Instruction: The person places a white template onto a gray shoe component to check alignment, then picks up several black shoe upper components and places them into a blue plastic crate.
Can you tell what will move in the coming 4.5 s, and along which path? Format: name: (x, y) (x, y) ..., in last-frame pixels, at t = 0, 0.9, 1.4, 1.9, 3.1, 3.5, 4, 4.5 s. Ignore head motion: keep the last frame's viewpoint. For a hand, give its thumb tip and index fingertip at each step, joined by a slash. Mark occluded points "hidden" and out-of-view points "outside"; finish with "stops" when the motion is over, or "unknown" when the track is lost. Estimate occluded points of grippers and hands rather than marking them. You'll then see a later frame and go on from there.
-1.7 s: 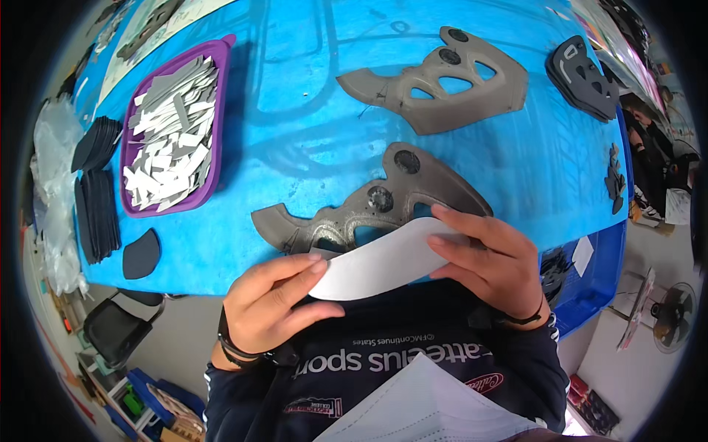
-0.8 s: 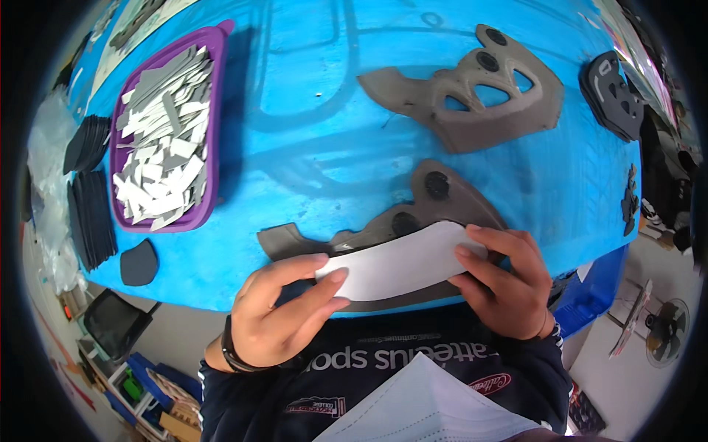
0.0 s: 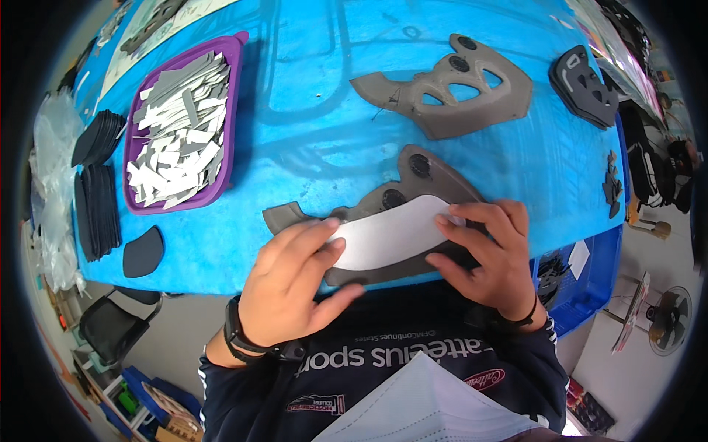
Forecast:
curved pad, white on one side and black on the other: (392, 234) (378, 206) (395, 234) (395, 234) (395, 234) (382, 251) hidden hidden
gray-black shoe upper panel with cutouts: (404, 197) (404, 197) (404, 197) (404, 197) (404, 197) (395, 230) (626, 115) (595, 104)
curved pad, white on one side and black on the other: (143, 253) (143, 253) (143, 253) (145, 225) stops
left hand: (347, 282)/(341, 244) (306, 253)/(325, 225) (158, 251)/(112, 235) (153, 251)/(135, 225) (149, 259)/(137, 222) stops
right hand: (439, 258)/(443, 223) (428, 239)/(442, 191) (647, 263)/(662, 287) (673, 230)/(693, 243) (504, 232)/(523, 180) (389, 280)/(386, 251) (649, 152)/(646, 136) (519, 122)/(568, 72)

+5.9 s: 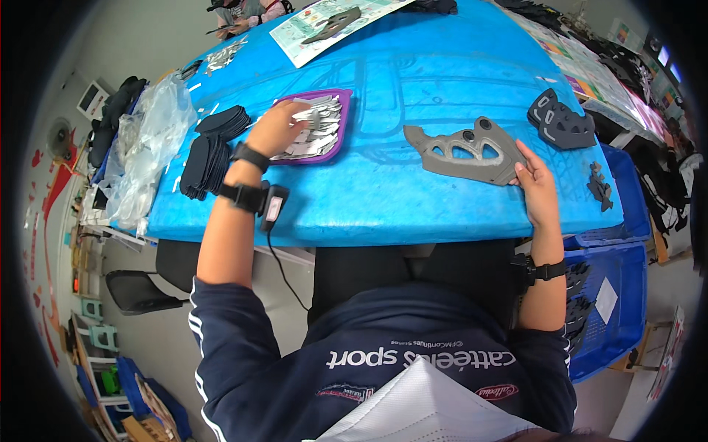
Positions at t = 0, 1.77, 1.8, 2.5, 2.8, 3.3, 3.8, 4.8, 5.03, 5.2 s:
gray-black shoe upper panel with cutouts: (469, 155) (378, 186) (378, 187) (377, 187) (374, 179) (507, 120) (511, 159) (653, 216) (657, 266) (669, 248)
left hand: (304, 126)/(307, 109) (400, 209)/(392, 207) (399, 210)/(392, 208) (393, 213)/(390, 206) (401, 212)/(394, 206) (344, 181)/(346, 169) (319, 146)/(318, 144) (290, 113)/(294, 104) stops
right hand: (515, 163)/(515, 142) (438, 191)/(452, 176) (438, 194)/(452, 177) (436, 203)/(449, 185) (443, 194)/(451, 175) (526, 161)/(521, 168) (538, 194)/(543, 189) (642, 235)/(642, 239) (650, 266)/(649, 269) (652, 263)/(653, 261)

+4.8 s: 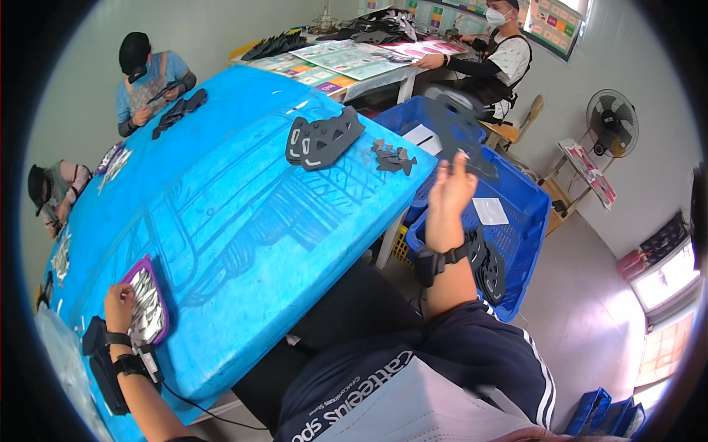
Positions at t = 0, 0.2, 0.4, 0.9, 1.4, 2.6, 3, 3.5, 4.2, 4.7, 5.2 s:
gray-black shoe upper panel with cutouts: (458, 133) (499, 159) (496, 138) (236, 338) (301, 213) (298, 215) (288, 226) (285, 230) (216, 287) (237, 306) (236, 294)
left hand: (129, 297)/(127, 286) (128, 294)/(126, 288) (128, 295)/(125, 291) (112, 324)/(106, 319) unknown
right hand: (461, 156)/(463, 158) (492, 166)/(494, 167) (490, 164)/(490, 162) (302, 327)/(305, 315) (354, 247)/(359, 232) (339, 242)/(337, 232) (329, 255)/(326, 245) (326, 259)/(324, 245) (261, 284)/(258, 274) (271, 289)/(263, 274) (271, 279)/(266, 265)

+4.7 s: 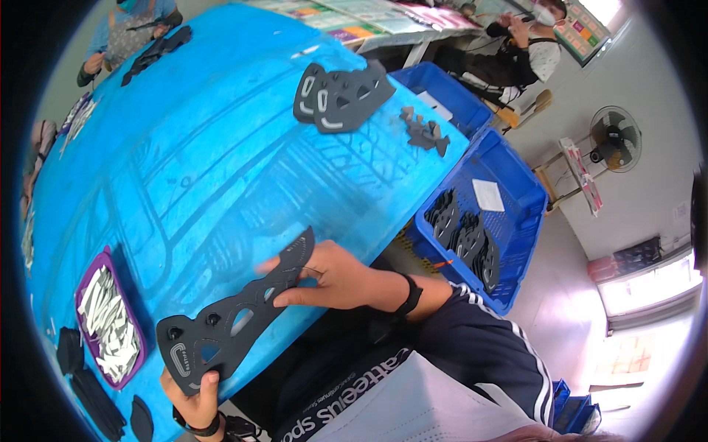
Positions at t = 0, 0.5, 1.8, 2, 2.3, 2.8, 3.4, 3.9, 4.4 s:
gray-black shoe upper panel with cutouts: (232, 323) (231, 306) (231, 292) (232, 297) (259, 308) (259, 318) (260, 315) stops
left hand: (212, 376)/(196, 361) (199, 358)/(194, 348) (196, 350)/(195, 348) (198, 351)/(198, 348) (215, 358)/(212, 368) (217, 364)/(215, 377) (218, 361)/(217, 368) (223, 357)/(215, 371) (225, 353)/(200, 338)
right hand: (281, 304)/(267, 282) (281, 291)/(271, 269) (279, 274)/(274, 265) (281, 279)/(275, 265) (294, 279)/(284, 265) (298, 284)/(288, 267) (296, 278)/(283, 264) (295, 279)/(282, 263) (293, 311)/(296, 287)

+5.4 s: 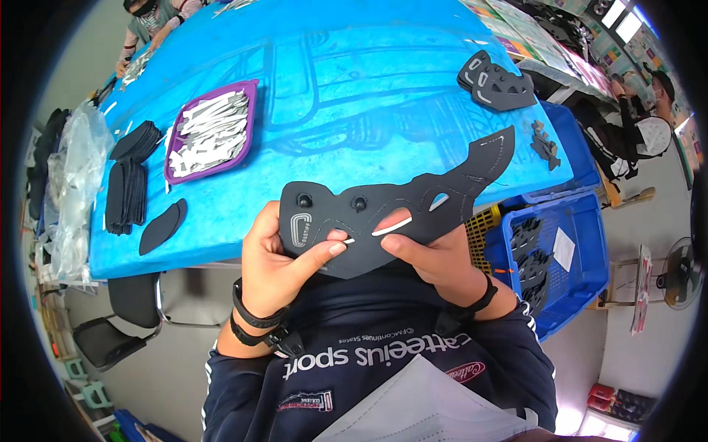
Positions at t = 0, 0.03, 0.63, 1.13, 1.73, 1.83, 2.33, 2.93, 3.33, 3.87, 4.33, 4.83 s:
gray-black shoe upper panel with cutouts: (382, 218) (382, 218) (386, 192) (394, 162) (347, 178) (355, 176) stops
curved pad, white on one side and black on the other: (159, 229) (159, 229) (159, 229) (182, 205) (166, 213) (164, 216) (131, 216) (319, 201) (330, 240) (348, 205) (352, 196) (348, 198)
thin white strip: (387, 228) (388, 228) (396, 201) (378, 163) (347, 190) (348, 189) (348, 189) (348, 189) (348, 189) (348, 189) hidden hidden
left hand: (340, 249)/(317, 206) (341, 249)/(318, 206) (333, 229)/(316, 186) (198, 204)/(184, 181) (173, 230)/(159, 204) (171, 230)/(157, 203) (144, 238)/(113, 211) (284, 227)/(277, 155) (290, 179)/(342, 174) (323, 252)/(282, 185) (319, 226)/(304, 185) (313, 219)/(306, 183)
right hand: (381, 242)/(377, 226) (381, 242)/(377, 226) (439, 194)/(437, 172) (371, 191)/(371, 178) (376, 207)/(396, 140) (399, 179)/(445, 124) (426, 182)/(447, 141) (361, 247)/(366, 177) (369, 259)/(354, 238) (394, 217)/(400, 183) (403, 208)/(398, 191) (398, 203)/(394, 186)

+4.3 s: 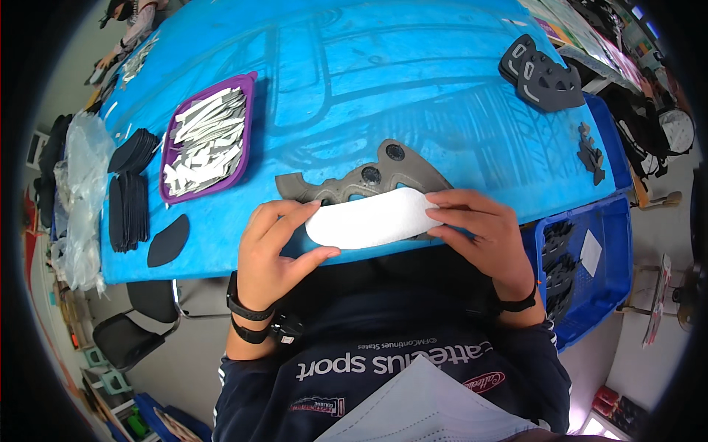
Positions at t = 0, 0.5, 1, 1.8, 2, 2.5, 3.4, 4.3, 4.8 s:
gray-black shoe upper panel with cutouts: (374, 188) (374, 188) (374, 188) (374, 188) (374, 188) (522, 183) (533, 81) hidden hidden
curved pad, white on one side and black on the other: (374, 219) (368, 208) (370, 215) (369, 202) (364, 207) hidden hidden hidden hidden
thin white strip: hidden hidden hidden hidden hidden (559, 225) (544, 90) hidden hidden
stack of black shoe upper panels: (541, 75) (541, 75) (541, 75) (541, 75) (541, 75) (541, 75) (528, 76) (484, 159) (506, 162)
left hand: (335, 254)/(315, 209) (328, 243)/(318, 203) (331, 245)/(325, 210) (332, 240)/(352, 201) (321, 245)/(327, 196) (384, 273)/(323, 178) (523, 85)/(491, 46) (463, 233)/(436, 103) (473, 206)/(472, 120)
right hand: (435, 234)/(430, 215) (428, 226)/(425, 207) (433, 228)/(426, 208) (390, 231)/(378, 197) (412, 226)/(407, 188) (536, 220)/(536, 184) (553, 98)/(577, 71) (490, 196)/(498, 122) (492, 189)/(494, 135)

